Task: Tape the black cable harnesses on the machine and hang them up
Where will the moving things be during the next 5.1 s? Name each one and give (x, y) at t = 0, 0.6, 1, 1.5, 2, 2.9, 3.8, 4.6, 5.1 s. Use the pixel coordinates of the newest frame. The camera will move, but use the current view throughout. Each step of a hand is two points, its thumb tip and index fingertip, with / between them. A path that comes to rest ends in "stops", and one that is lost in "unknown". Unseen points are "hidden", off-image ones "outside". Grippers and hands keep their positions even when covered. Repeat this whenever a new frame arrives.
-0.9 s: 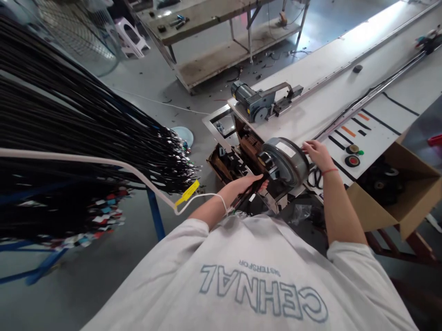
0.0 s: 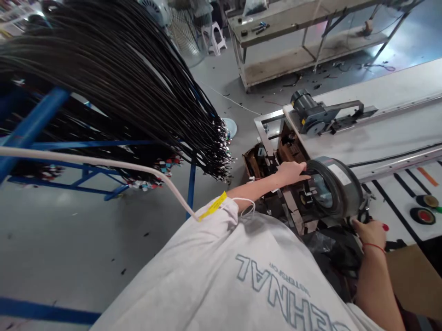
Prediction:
black scissors: (363, 211) (302, 209) (364, 220) (365, 229) stops
black cable harness: (380, 162) (384, 164) (384, 161) (296, 187) (264, 200) (219, 191) (214, 199) (245, 213) (278, 206)
left hand: (311, 179)/(304, 172) (303, 177)/(300, 174) (299, 178)/(292, 181) (292, 192)/(284, 197) (242, 204)/(247, 203) (235, 215)/(240, 212) (199, 176)/(198, 173) unknown
right hand: (354, 218)/(362, 218) (302, 195)/(295, 213) (360, 220)/(366, 236) (309, 173)/(309, 175) (285, 193)/(285, 196) (197, 187)/(199, 188) (230, 201)/(233, 195) (288, 199)/(288, 213) (251, 211)/(254, 215)

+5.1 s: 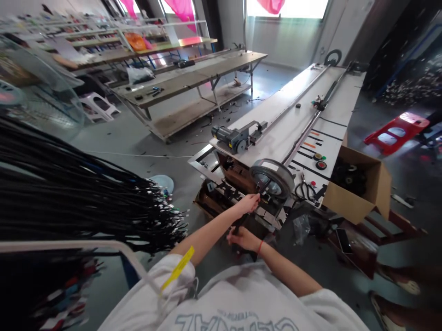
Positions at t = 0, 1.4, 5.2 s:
left hand: (263, 191)/(259, 201) (238, 232)/(242, 247) unknown
right hand: (227, 239)/(232, 242) (262, 182)/(266, 195) unknown

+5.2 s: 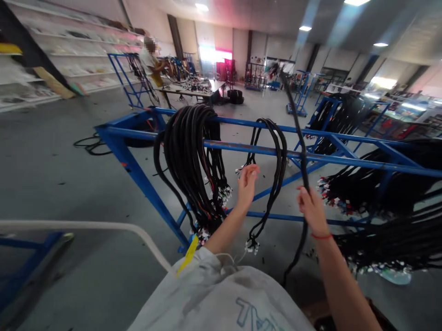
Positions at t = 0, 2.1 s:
black cable harness: (304, 175) (269, 175)
left hand: (255, 170)/(256, 166) (278, 175)/(273, 183)
right hand: (299, 190)/(295, 197) (261, 129)/(260, 132)

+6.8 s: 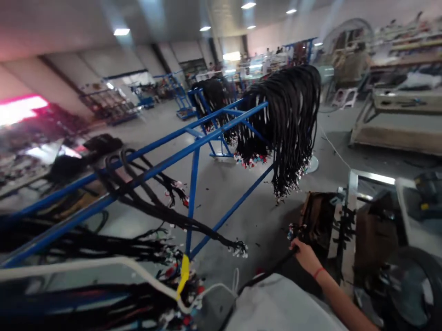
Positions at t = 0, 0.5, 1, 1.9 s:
black cable harness: (278, 264) (309, 265) (309, 221) (398, 232)
right hand: (297, 253)/(291, 250) (311, 254)/(306, 252) (309, 253)/(302, 252) (414, 218)/(400, 214)

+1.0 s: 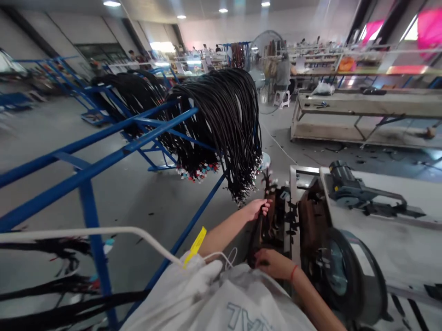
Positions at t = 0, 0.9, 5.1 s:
black cable harness: (260, 230) (319, 230) (312, 253)
right hand: (262, 266)/(256, 266) (325, 219)/(318, 214) unknown

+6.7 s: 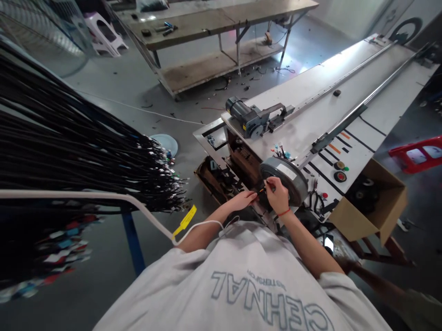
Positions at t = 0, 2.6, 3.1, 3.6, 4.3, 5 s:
black cable harness: (260, 191) hidden hidden (263, 192) (245, 205) (235, 210)
sliding metal clamp carriage: (335, 131) (322, 150) (304, 160) (323, 154) stops
right hand: (266, 184)/(265, 182) (317, 135)/(319, 142) (304, 147)/(304, 155) (344, 168)/(342, 162) (341, 177)/(342, 170) (308, 201)/(306, 192)

